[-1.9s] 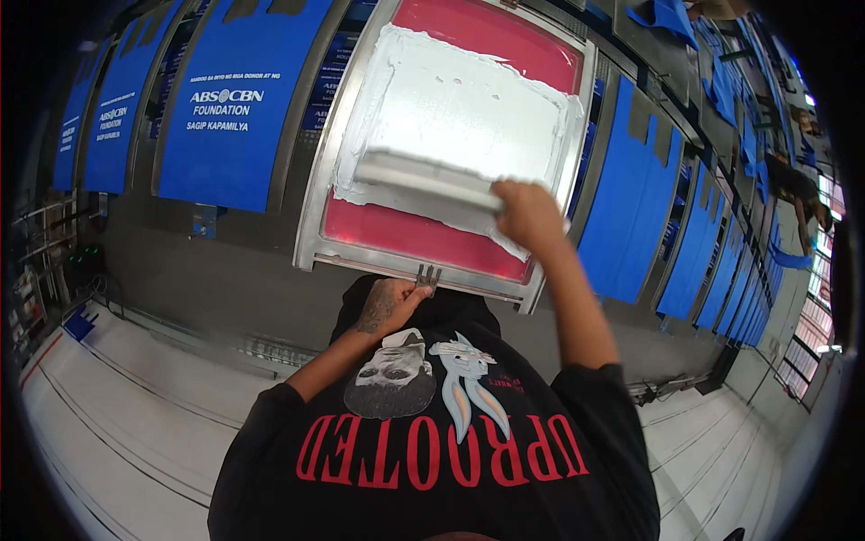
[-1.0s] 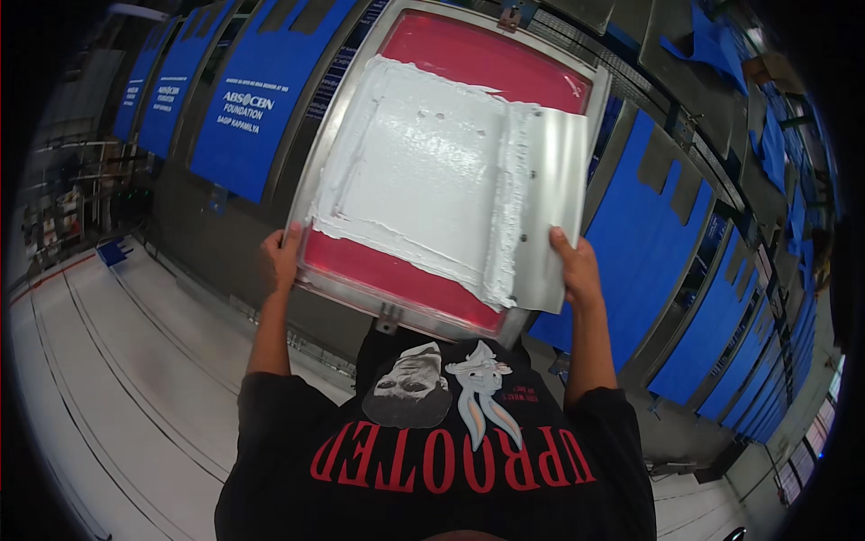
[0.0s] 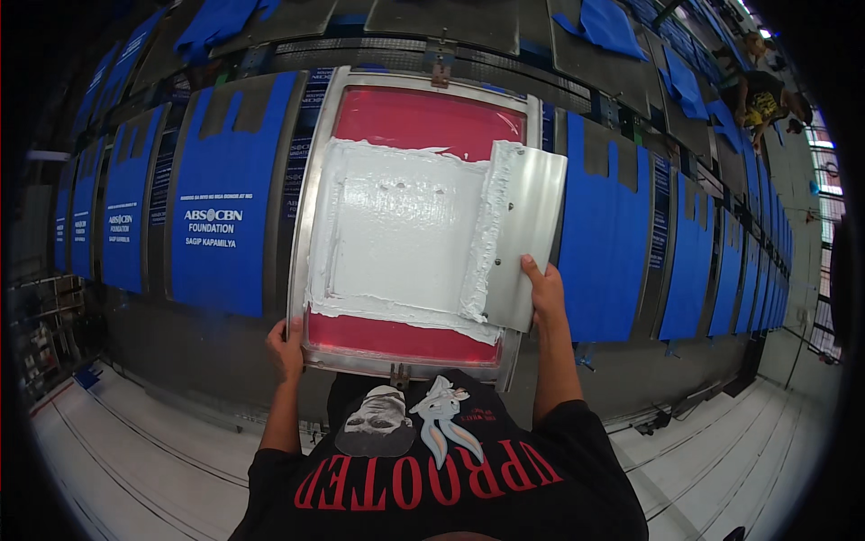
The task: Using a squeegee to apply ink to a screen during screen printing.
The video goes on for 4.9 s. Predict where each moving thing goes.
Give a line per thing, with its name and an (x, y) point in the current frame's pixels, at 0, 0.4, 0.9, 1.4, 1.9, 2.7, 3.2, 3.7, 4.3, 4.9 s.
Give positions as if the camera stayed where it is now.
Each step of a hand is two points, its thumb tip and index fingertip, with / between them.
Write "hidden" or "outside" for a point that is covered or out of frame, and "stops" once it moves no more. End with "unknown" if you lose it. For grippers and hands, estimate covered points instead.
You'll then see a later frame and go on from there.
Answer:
aluminium squeegee: (519, 237) (514, 230) (414, 193) (394, 318) (408, 340) (420, 239) (409, 317) (437, 153) (428, 142) (401, 252)
left hand: (299, 317)/(295, 323) (304, 328)/(294, 323) (404, 381)/(399, 381) (389, 367)/(371, 355) (334, 330)/(338, 321) (343, 238)/(346, 224) (329, 304)/(336, 293) (365, 157)/(352, 134) (402, 381)/(396, 395) (409, 377)/(401, 390)
right hand: (525, 254)/(518, 256) (520, 249)/(515, 251) (454, 209)/(447, 192) (461, 331)/(443, 311) (484, 343)/(485, 334) (499, 260)/(504, 252) (492, 321)/(490, 310) (510, 180)/(522, 162) (490, 166)/(487, 138) (460, 267)/(455, 246)

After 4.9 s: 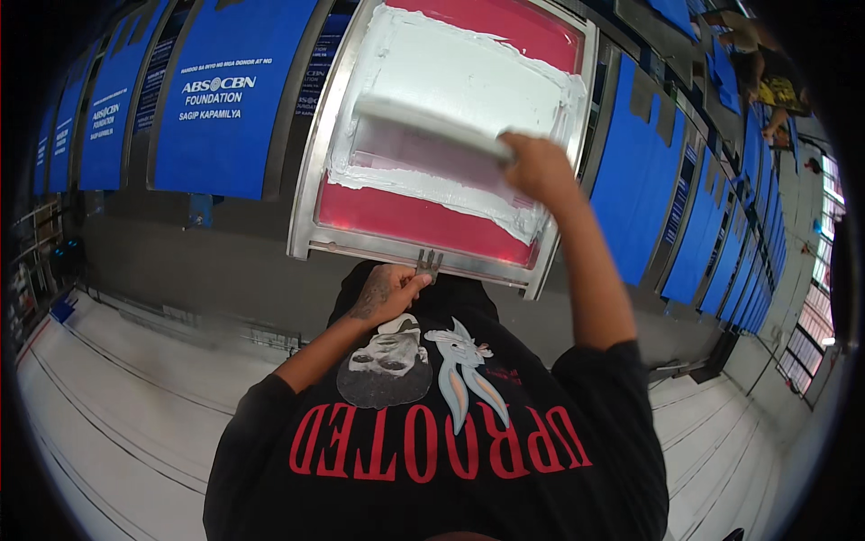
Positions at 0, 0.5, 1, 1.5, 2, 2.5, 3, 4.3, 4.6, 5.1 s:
metal-framed red printing screen: (450, 122) (456, 112) (457, 125) (591, 189) (617, 190) (629, 190) (621, 200) (644, 189) stops
aluminium squeegee: (443, 135) (493, 120) (551, 150) (662, 229) (661, 215) (649, 176) (609, 227) (611, 267) (629, 169) (618, 213)
left hand: (428, 278)/(415, 293) (422, 274)/(407, 278) (309, 202)/(297, 223) (498, 227)/(478, 220) (514, 241)/(495, 240) (556, 311)/(550, 302) (571, 309)/(562, 304) (562, 251)/(566, 238) (585, 152)/(588, 138) (574, 193)/(582, 185)
right hand: (508, 163)/(505, 141) (522, 189)/(532, 177) (563, 169)/(549, 176) (664, 246)/(652, 242) (666, 231)/(653, 230) (660, 207)/(659, 198) (645, 249)/(640, 231) (645, 277)/(648, 271) (656, 204)/(661, 202) (646, 236)/(652, 231)

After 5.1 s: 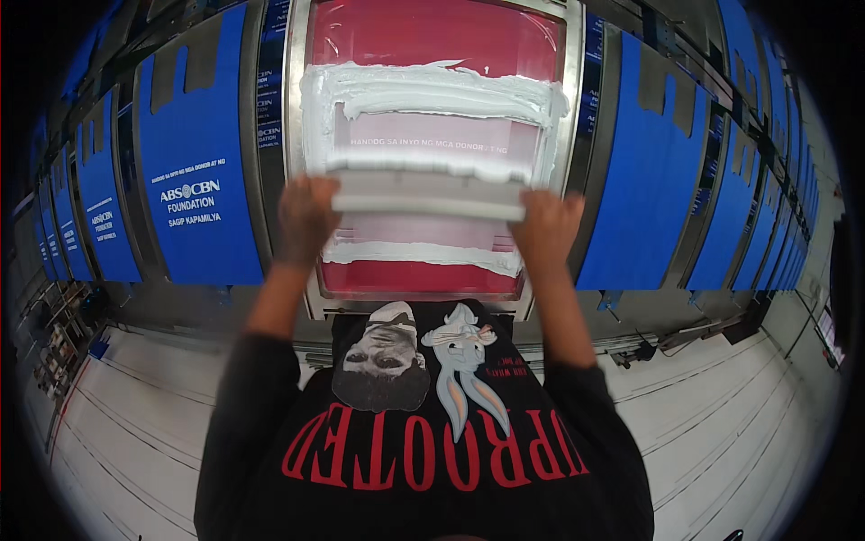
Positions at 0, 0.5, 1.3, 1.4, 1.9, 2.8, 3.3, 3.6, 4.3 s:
metal-framed red printing screen: (430, 153) (430, 153) (430, 153) (430, 153) (426, 146) (421, 167) (435, 172) (493, 174) (555, 159)
aluminium squeegee: (427, 193) (427, 272) (438, 70) (433, 82) (430, 52) (499, 166) (535, 170) (592, 197) (634, 174)
left hand: (335, 196)/(335, 185) (339, 266)/(341, 255) (355, 87)/(334, 47) (354, 169)/(334, 151) (427, 322)/(421, 329) (380, 294)/(367, 295) (307, 284)/(313, 296) (353, 250)/(350, 251) (449, 263)/(426, 252)
right hand: (519, 206)/(524, 197) (512, 272)/(514, 263) (542, 105)/(551, 79) (538, 114)/(536, 80) (487, 70)/(489, 48) (520, 206)/(530, 195) (555, 189)/(543, 190) (598, 215)/(588, 211) (639, 194)/(632, 188)

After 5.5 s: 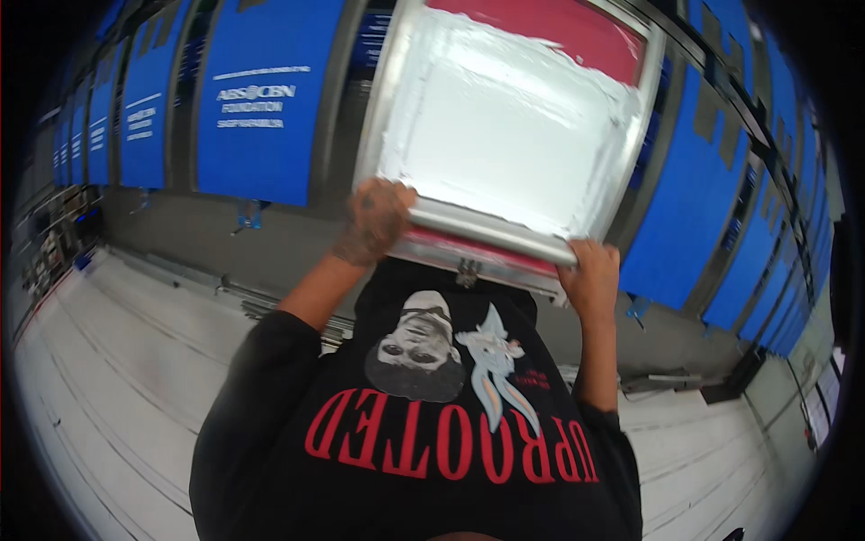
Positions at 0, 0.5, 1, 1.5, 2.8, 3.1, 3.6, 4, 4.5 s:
metal-framed red printing screen: (507, 124) (507, 124) (507, 124) (507, 124) (507, 123) (502, 128) (507, 117) (500, 132) (617, 197)
aluminium squeegee: (487, 233) (546, 91) (516, 148) (492, 231) (534, 33) (519, 63) (492, 182) (601, 163) (699, 243)
left hand: (401, 211)/(403, 199) (469, 67)/(462, 61) (427, 126)/(429, 117) (403, 201)/(412, 198) (468, 288)/(459, 295) (467, 291)/(452, 300) (473, 281)/(457, 282) (339, 192)/(329, 192) (499, 251)/(480, 232)
right hand: (563, 264)/(570, 243) (611, 145)/(628, 134) (594, 190)/(598, 183) (566, 254)/(571, 245) (585, 61)/(587, 39) (570, 104)/(570, 84) (545, 226)/(550, 203) (614, 175)/(600, 180) (702, 263)/(692, 253)

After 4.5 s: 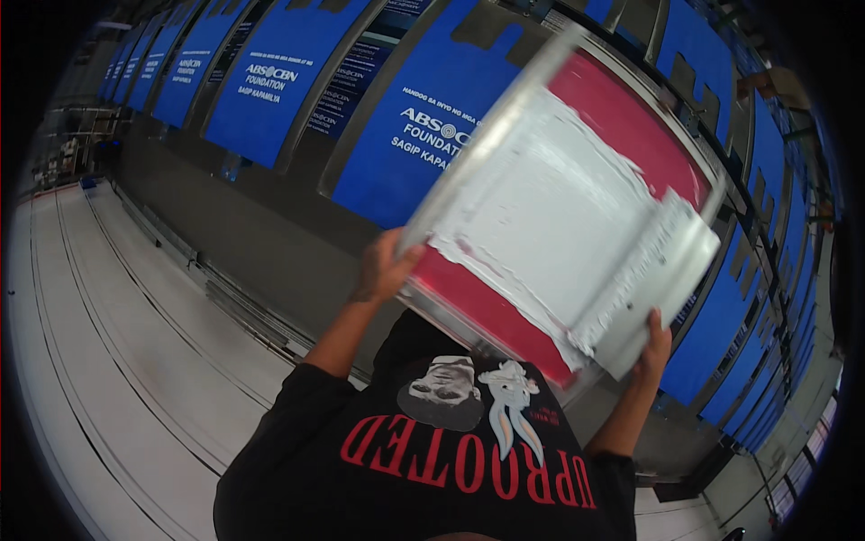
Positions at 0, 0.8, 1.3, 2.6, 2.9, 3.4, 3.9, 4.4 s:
metal-framed red printing screen: (557, 223) (621, 256) (630, 253) stops
aluminium squeegee: (651, 287) (670, 299) (672, 284) (584, 342) (646, 231) (623, 264) (598, 325) (665, 210)
left hand: (418, 246)/(409, 232) (481, 277)/(463, 264) (504, 323)/(496, 300) (541, 306)/(543, 309) (599, 194)/(603, 187) (569, 224)/(580, 217) (546, 289)/(554, 284) (624, 178)/(623, 154)
right hand: (653, 306)/(644, 299) (674, 313)/(661, 310) (675, 301)/(667, 296) (616, 367)/(626, 358) (668, 279)/(677, 274) (653, 304)/(662, 298) (634, 350)/(638, 344) (689, 257)/(698, 248)

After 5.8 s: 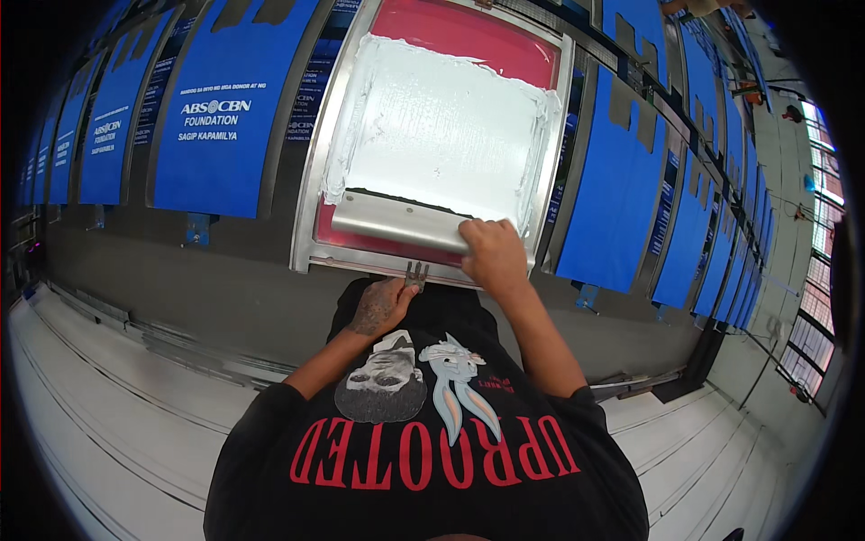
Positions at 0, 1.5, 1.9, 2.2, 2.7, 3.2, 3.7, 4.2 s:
metal-framed red printing screen: (445, 128) (457, 149) (461, 145) (455, 152) (454, 156) (459, 147) stops
aluminium squeegee: (409, 223) (550, 176) (537, 150) (462, 97) (418, 230) (438, 245) (470, 115) (473, 120)
left hand: (417, 288)/(403, 298) (315, 217)/(312, 228) (339, 248)/(320, 236) (418, 311)/(410, 308) (420, 310)/(409, 312) (357, 232)/(362, 219) (395, 115)/(391, 102) (398, 109)/(398, 97)
right hand: (475, 245)/(468, 229) (556, 191)/(545, 193) (546, 180)/(547, 176) (502, 137)/(501, 118) (487, 252)/(471, 232) (505, 270)/(507, 254) (534, 155)/(546, 149) (534, 155)/(545, 148)

